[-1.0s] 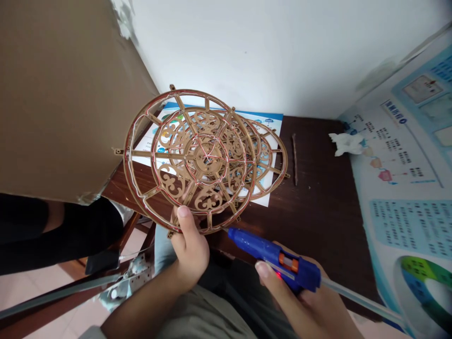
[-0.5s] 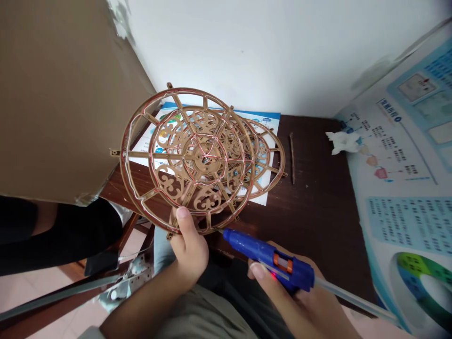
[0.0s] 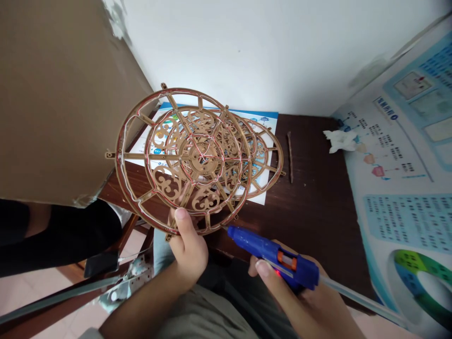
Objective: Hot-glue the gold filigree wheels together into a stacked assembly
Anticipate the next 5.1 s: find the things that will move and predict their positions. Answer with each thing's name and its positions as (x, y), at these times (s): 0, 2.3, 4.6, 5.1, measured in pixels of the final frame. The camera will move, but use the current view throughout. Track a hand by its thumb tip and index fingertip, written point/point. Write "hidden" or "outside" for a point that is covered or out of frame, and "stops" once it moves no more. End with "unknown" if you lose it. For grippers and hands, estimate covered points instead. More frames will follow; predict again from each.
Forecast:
large gold filigree wheel with red wire: (185, 161) hidden (191, 166) (195, 169)
blue hot glue gun: (278, 259) (278, 254) (299, 230) (275, 213)
right hand: (257, 261)/(256, 268) (255, 253)/(262, 281) (300, 246)/(290, 246) (244, 225)/(223, 223)

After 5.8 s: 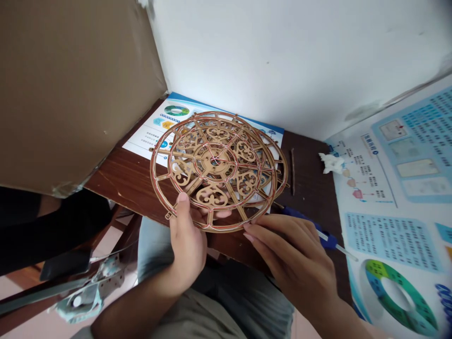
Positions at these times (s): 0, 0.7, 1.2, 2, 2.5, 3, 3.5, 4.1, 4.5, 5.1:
large gold filigree wheel with red wire: (214, 172) (214, 172) (217, 172) (221, 174) (223, 176) (222, 175) (222, 175) (225, 176) stops
left hand: (184, 188)/(202, 202) (182, 189)/(196, 189) (188, 193)/(201, 197) (188, 192)/(201, 191) (188, 192)/(200, 186) (187, 195)/(200, 189) (189, 191)/(199, 186) (194, 193)/(206, 192) (199, 193)/(214, 192) (195, 193)/(209, 190)
right hand: (257, 233)/(244, 230) (254, 236)/(241, 236) (250, 229)/(242, 232) (271, 237)/(255, 237) (265, 247)/(253, 241) (260, 247)/(245, 243) (264, 250)/(246, 245) (248, 240)/(238, 242) (242, 239)/(241, 248) (251, 250)/(240, 244)

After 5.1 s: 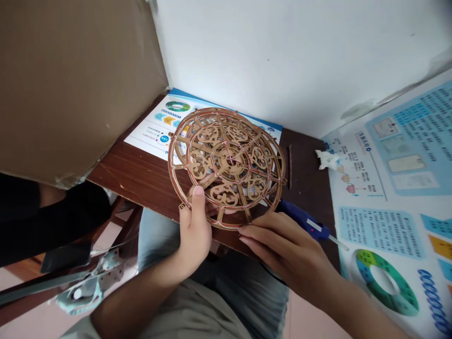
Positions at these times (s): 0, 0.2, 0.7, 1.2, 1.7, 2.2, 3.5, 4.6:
large gold filigree wheel with red wire: (227, 169) (227, 170) (226, 169) (225, 168) (227, 170) (232, 172) (244, 184) (221, 166)
left hand: (197, 184)/(210, 183) (196, 184)/(209, 186) (196, 185)/(208, 186) (197, 186)/(207, 187) (206, 183)/(216, 184) (207, 179)/(219, 186) (180, 181)/(210, 177) (236, 228)/(219, 179)
right hand: (250, 238)/(239, 233) (247, 237)/(238, 233) (244, 233)/(236, 234) (235, 232)/(228, 236) (240, 229)/(233, 235) (240, 232)/(238, 234) (309, 250)/(279, 229) (294, 240)/(313, 264)

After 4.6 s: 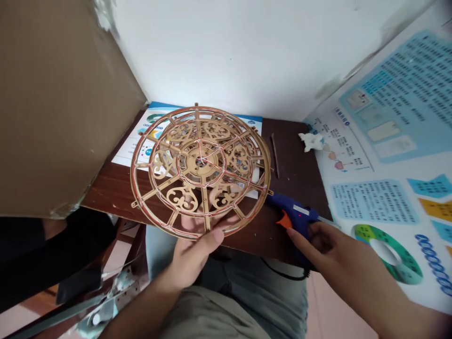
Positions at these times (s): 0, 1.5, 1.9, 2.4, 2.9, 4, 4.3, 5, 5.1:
large gold filigree wheel with red wire: (201, 169) (189, 157) (184, 155) (182, 154) (180, 150) (178, 154) stops
blue hot glue gun: (297, 217) (289, 244) (287, 243) (285, 243) (283, 240) (282, 227) (284, 227) (282, 235) (280, 234)
left hand: (221, 228)/(203, 182) (235, 224)/(236, 194) (233, 223)/(238, 209) (235, 219)/(239, 195) (237, 218)/(243, 202) (232, 219)/(226, 189) (231, 218)/(220, 187) stops
right hand: (286, 228)/(310, 249) (270, 249)/(264, 261) (267, 249)/(265, 262) (268, 245)/(259, 255) (266, 245)/(255, 239) (271, 221)/(257, 243) (286, 221)/(263, 243) (281, 231)/(259, 252) (278, 232)/(255, 252)

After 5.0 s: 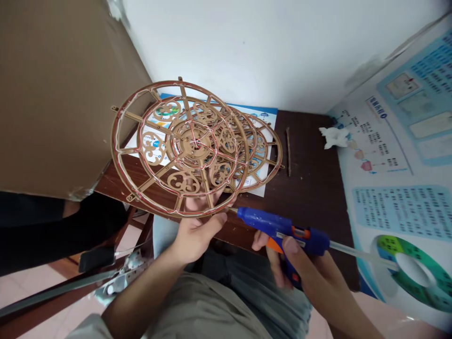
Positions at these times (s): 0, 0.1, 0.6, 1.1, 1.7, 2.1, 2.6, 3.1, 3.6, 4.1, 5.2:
large gold filigree wheel with red wire: (182, 149) (182, 147) (176, 144) (174, 141) (175, 139) (176, 139) (176, 140) (180, 144) (182, 144) (180, 141) (199, 154)
blue hot glue gun: (285, 235) (283, 234) (281, 234) (280, 228) (281, 228) (283, 229) (283, 229) (281, 232) (281, 233) (280, 224) (345, 238)
left hand: (228, 212)/(221, 180) (230, 212)/(224, 181) (232, 212)/(236, 203) (232, 211)/(234, 197) (231, 212)/(232, 200) (230, 212)/(234, 206) (229, 213)/(232, 198) (233, 213)/(233, 196) (234, 213)/(233, 195) (230, 212)/(236, 206) (234, 214)/(212, 165)
right hand: (281, 231)/(258, 250) (278, 231)/(254, 249) (267, 233)/(250, 244) (266, 233)/(257, 238) (267, 232)/(256, 242) (267, 228)/(259, 236) (266, 231)/(260, 241) (266, 233)/(257, 244) (266, 234)/(257, 249) (268, 228)/(264, 248) (341, 237)/(308, 238)

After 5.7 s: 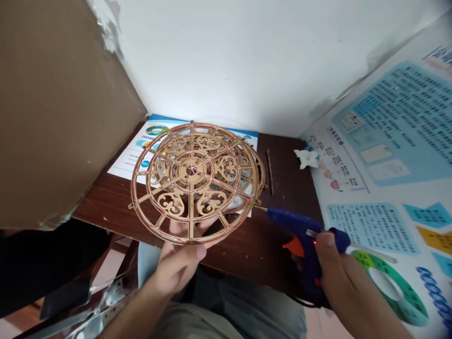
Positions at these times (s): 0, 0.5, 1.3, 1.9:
large gold filigree wheel with red wire: (194, 182) (194, 180) (207, 185) (204, 184)
blue hot glue gun: (309, 240) (282, 231) (259, 211) (259, 211)
left hand: (207, 244)/(190, 188) (210, 242)/(204, 190) (216, 251)/(211, 201) (210, 241)/(202, 193)
right hand: (305, 240)/(294, 256) (289, 262)/(275, 251) (220, 243)/(223, 256) (235, 251)/(220, 248)

